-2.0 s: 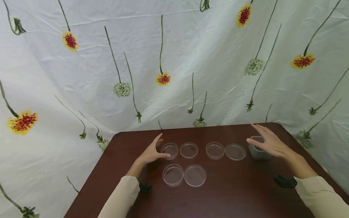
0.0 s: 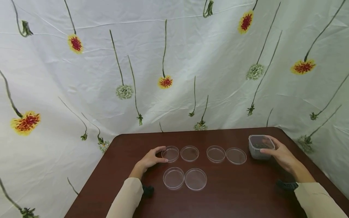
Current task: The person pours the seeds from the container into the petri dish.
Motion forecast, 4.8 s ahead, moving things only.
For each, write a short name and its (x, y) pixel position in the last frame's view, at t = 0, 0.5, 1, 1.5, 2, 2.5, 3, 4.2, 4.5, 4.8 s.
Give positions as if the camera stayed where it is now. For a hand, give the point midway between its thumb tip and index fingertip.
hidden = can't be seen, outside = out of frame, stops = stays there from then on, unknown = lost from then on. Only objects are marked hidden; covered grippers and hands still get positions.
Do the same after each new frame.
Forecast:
clear square plastic container of seeds: (261, 147) (246, 140) (230, 137) (211, 135) (197, 136) (187, 134) (180, 137) (174, 142) stops
right hand: (255, 141) (240, 136) (224, 132) (206, 131) (192, 134) (181, 133) (174, 137) (167, 142) stops

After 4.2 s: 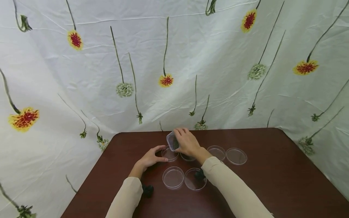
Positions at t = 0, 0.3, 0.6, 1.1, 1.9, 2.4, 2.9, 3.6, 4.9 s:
right hand: (167, 141) (166, 141) (165, 142) (165, 143) (164, 143) (164, 143) (165, 143) (167, 138) (168, 134)

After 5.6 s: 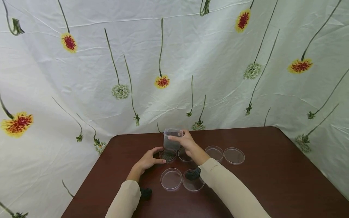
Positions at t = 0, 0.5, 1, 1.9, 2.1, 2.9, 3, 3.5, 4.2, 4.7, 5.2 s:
clear square plastic container of seeds: (173, 139) (174, 136) (182, 133) (206, 133) (212, 132) (237, 134) (239, 135) (251, 138) (262, 149) stops
right hand: (167, 134) (169, 130) (176, 127) (201, 128) (207, 128) (231, 129) (233, 129) (245, 132) (258, 144) (259, 144) (257, 133)

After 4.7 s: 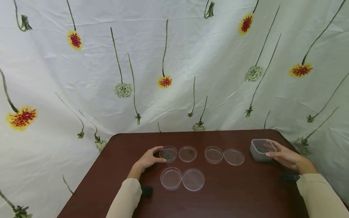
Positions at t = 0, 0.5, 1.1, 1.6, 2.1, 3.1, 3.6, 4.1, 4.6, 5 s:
clear round petri dish lid: (188, 154) (188, 154) (188, 154) (188, 154) (188, 154) (188, 154) (187, 153) (186, 154) (184, 151) (180, 149)
right hand: (259, 146) (257, 135) (239, 126) (221, 126) (199, 131) (180, 146) (180, 151) (180, 153) (177, 150) (172, 147)

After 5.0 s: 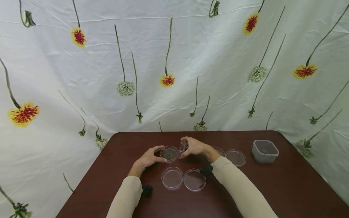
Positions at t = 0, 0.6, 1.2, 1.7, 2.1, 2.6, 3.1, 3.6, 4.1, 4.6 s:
clear round petri dish lid: (182, 149) (176, 148) (170, 150) (169, 151) (169, 152) (169, 153) stops
right hand: (174, 147) (167, 146) (163, 147) (162, 149) (164, 151) (164, 151) (163, 152) (163, 153) (164, 152) (168, 149)

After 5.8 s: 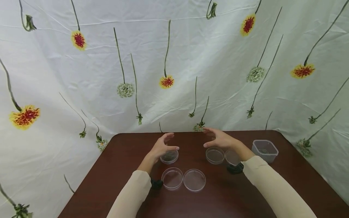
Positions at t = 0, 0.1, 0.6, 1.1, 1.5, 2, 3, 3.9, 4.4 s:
clear square plastic container of seeds: (265, 151) (265, 151) (265, 151) (265, 151) (265, 151) (265, 151) (265, 151) (261, 147) (251, 144)
left hand: (170, 140) (171, 140) (179, 140) (189, 142) (199, 147) (206, 152) (206, 153) unknown
right hand: (196, 135) (199, 135) (210, 133) (225, 132) (242, 132) (257, 132) (260, 148) (255, 143) (245, 140)

